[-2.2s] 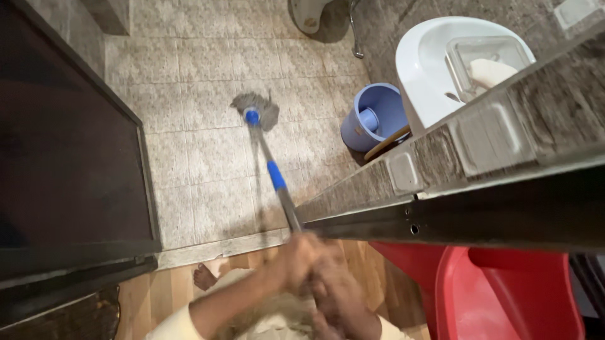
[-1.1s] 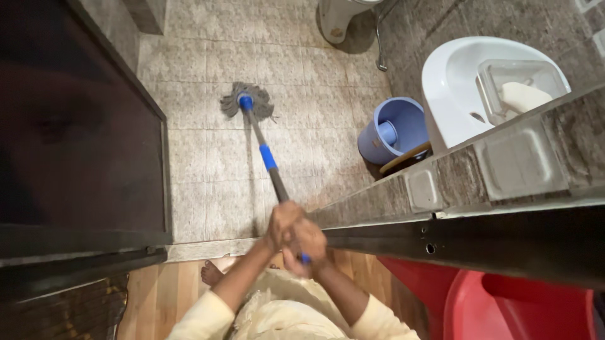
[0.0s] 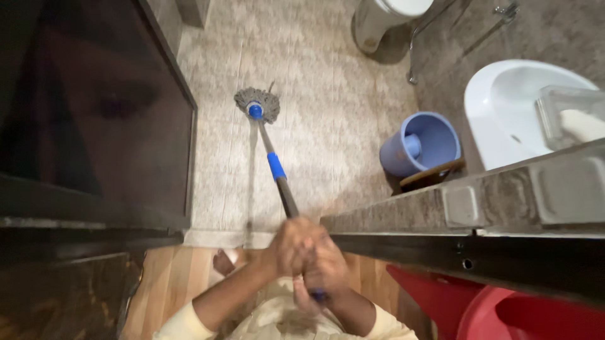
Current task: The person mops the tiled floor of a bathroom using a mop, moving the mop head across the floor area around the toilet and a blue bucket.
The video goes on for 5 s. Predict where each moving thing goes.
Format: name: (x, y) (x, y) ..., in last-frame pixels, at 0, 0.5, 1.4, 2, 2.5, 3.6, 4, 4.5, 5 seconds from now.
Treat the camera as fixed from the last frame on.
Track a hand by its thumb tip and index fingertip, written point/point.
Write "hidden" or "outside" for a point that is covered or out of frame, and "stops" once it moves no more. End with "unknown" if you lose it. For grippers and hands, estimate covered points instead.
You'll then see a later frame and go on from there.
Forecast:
mop with blue and metal handle and grey head: (276, 166) (270, 147) (260, 147) (253, 159) (232, 151) (199, 147) (226, 207) (251, 263) (244, 247)
left hand: (309, 242)/(313, 244) (290, 205)/(304, 201) (265, 189)/(272, 188) (273, 200)/(272, 207) (241, 216)/(246, 220) (207, 195)/(211, 203) (251, 266)/(253, 266) outside/(292, 338) (281, 307)/(281, 308)
right hand: (301, 274)/(311, 282) (292, 225)/(296, 222) (268, 237)/(272, 239) (259, 264)/(265, 259) (230, 193)/(238, 172) (205, 167)/(208, 168) (233, 230)/(236, 227) (260, 294)/(261, 285) (248, 269)/(248, 262)

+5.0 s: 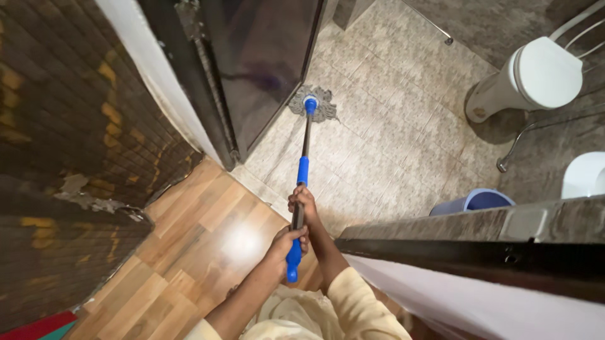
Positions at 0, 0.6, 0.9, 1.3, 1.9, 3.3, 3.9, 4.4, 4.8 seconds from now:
mop with blue and metal handle and grey head: (302, 172) (280, 190) (284, 186) (278, 223) (280, 201) (268, 223) (299, 161) (305, 159) (306, 150)
left hand: (303, 229)/(301, 231) (273, 262)/(270, 262) (280, 242)/(278, 229) outside/(286, 339) (300, 299)/(302, 294) outside (342, 287)/(340, 259) (329, 280)/(324, 265) (331, 262)/(325, 250)
right hand: (291, 193)/(293, 189) (285, 205)/(276, 208) (281, 225)/(284, 204) (267, 258)/(275, 261) (279, 228)/(281, 228) (260, 255)/(268, 261) (298, 194)/(304, 195) (295, 196)/(302, 197) (295, 185)/(302, 187)

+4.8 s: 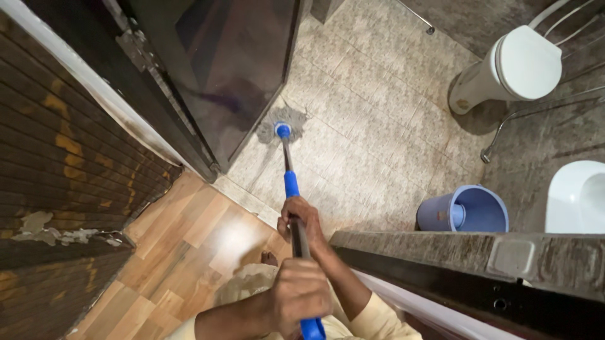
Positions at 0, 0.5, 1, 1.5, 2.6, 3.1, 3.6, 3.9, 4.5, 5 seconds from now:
mop with blue and metal handle and grey head: (291, 184) (298, 162) (292, 172) (305, 159) (283, 160) (249, 181) (260, 173) (254, 202) (276, 196) (248, 222)
left hand: (327, 327)/(319, 309) (336, 286)/(329, 266) (302, 312)/(299, 293) (328, 273)/(319, 264) (249, 290)/(254, 274) (191, 310)/(196, 291) (206, 292)/(208, 272) outside/(208, 333) (223, 334)/(228, 308) outside
right hand: (283, 216)/(290, 219) (297, 190)/(299, 198) (283, 207)/(288, 209) (299, 188)/(300, 195) (267, 187)/(273, 195) (238, 203)/(239, 215) (245, 198)/(249, 202) (246, 222)/(243, 233) (260, 223)/(265, 228) (225, 243)/(228, 254)

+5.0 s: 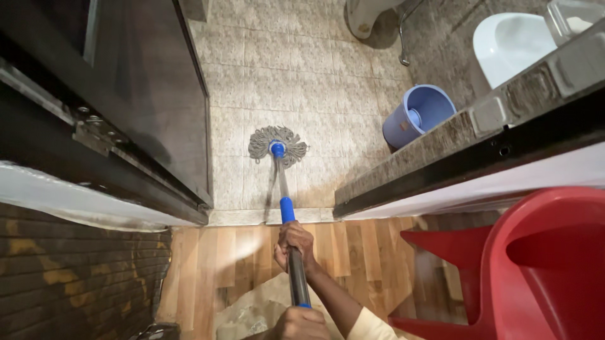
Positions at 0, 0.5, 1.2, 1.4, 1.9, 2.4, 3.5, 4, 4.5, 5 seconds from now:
mop with blue and metal handle and grey head: (287, 211) (298, 192) (303, 183) (309, 190) (325, 154) (340, 142) (346, 112) (346, 117) (359, 110) (356, 119)
left hand: outside/(323, 336) (334, 316)/(335, 302) (319, 293)/(317, 278) (323, 316)/(318, 300) (329, 245)/(322, 238) (350, 230)/(335, 229) (328, 174)/(324, 167) (324, 177)/(324, 175) (338, 163)/(336, 159) (338, 193)/(345, 176)
right hand: (277, 241)/(287, 246) (290, 215)/(299, 222) (295, 214)/(300, 214) (295, 217)/(301, 222) (307, 183)/(312, 184) (311, 176)/(319, 180) (324, 145)/(327, 145) (323, 148)/(327, 150) (330, 144)/(339, 143) (332, 149)/(338, 150)

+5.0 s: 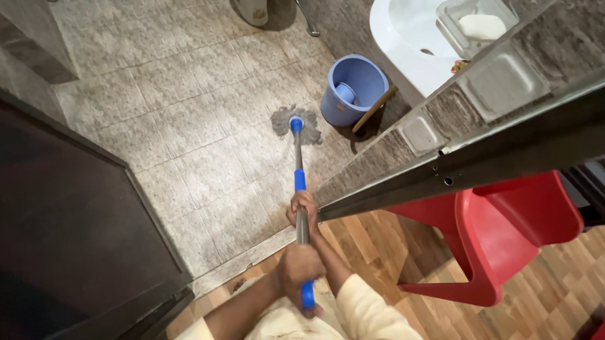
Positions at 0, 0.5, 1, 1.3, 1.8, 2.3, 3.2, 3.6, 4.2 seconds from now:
mop with blue and metal handle and grey head: (300, 180) (288, 203) (289, 175) (283, 205) (285, 170) (276, 165) (267, 172) (278, 205) (268, 196)
left hand: (323, 306)/(320, 276) (344, 334)/(340, 323) (326, 296)/(321, 270) (351, 320)/(344, 315) (358, 275)/(340, 249) (337, 254)/(320, 233) (340, 259)/(322, 231) (372, 296)/(359, 276) (369, 286)/(353, 263)
right hand: (289, 205)/(296, 208) (278, 231)/(289, 235) (281, 200)/(287, 203) (275, 235)/(286, 237) (284, 207)/(290, 194) (283, 213)/(292, 211) (279, 216)/(289, 213) (292, 259)/(308, 256) (288, 246)/(301, 243)

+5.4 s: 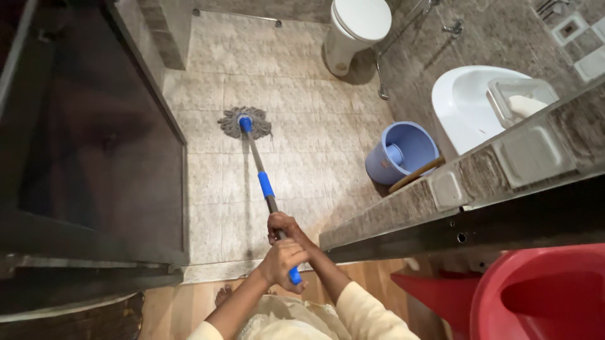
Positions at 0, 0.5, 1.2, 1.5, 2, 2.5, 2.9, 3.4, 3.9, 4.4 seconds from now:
mop with blue and metal handle and grey head: (266, 185) (250, 207) (239, 207) (230, 185) (209, 205) (198, 182) (200, 178) (202, 190) (203, 176) (205, 179)
left hand: (304, 289)/(303, 263) (300, 302)/(299, 297) (292, 323)/(289, 302) (268, 291)/(262, 266) (256, 323)/(253, 311) (239, 296)/(235, 271) (233, 277)/(232, 257) (242, 312)/(241, 278) (244, 287)/(244, 261) (248, 288)/(248, 259)
right hand: (269, 230)/(275, 234) (250, 263)/(260, 263) (242, 265)/(251, 265) (234, 237)/(240, 235) (214, 265)/(222, 266) (203, 232)/(211, 237) (202, 227)/(211, 227) (203, 240)/(213, 241) (211, 230)/(214, 228) (213, 228)/(218, 227)

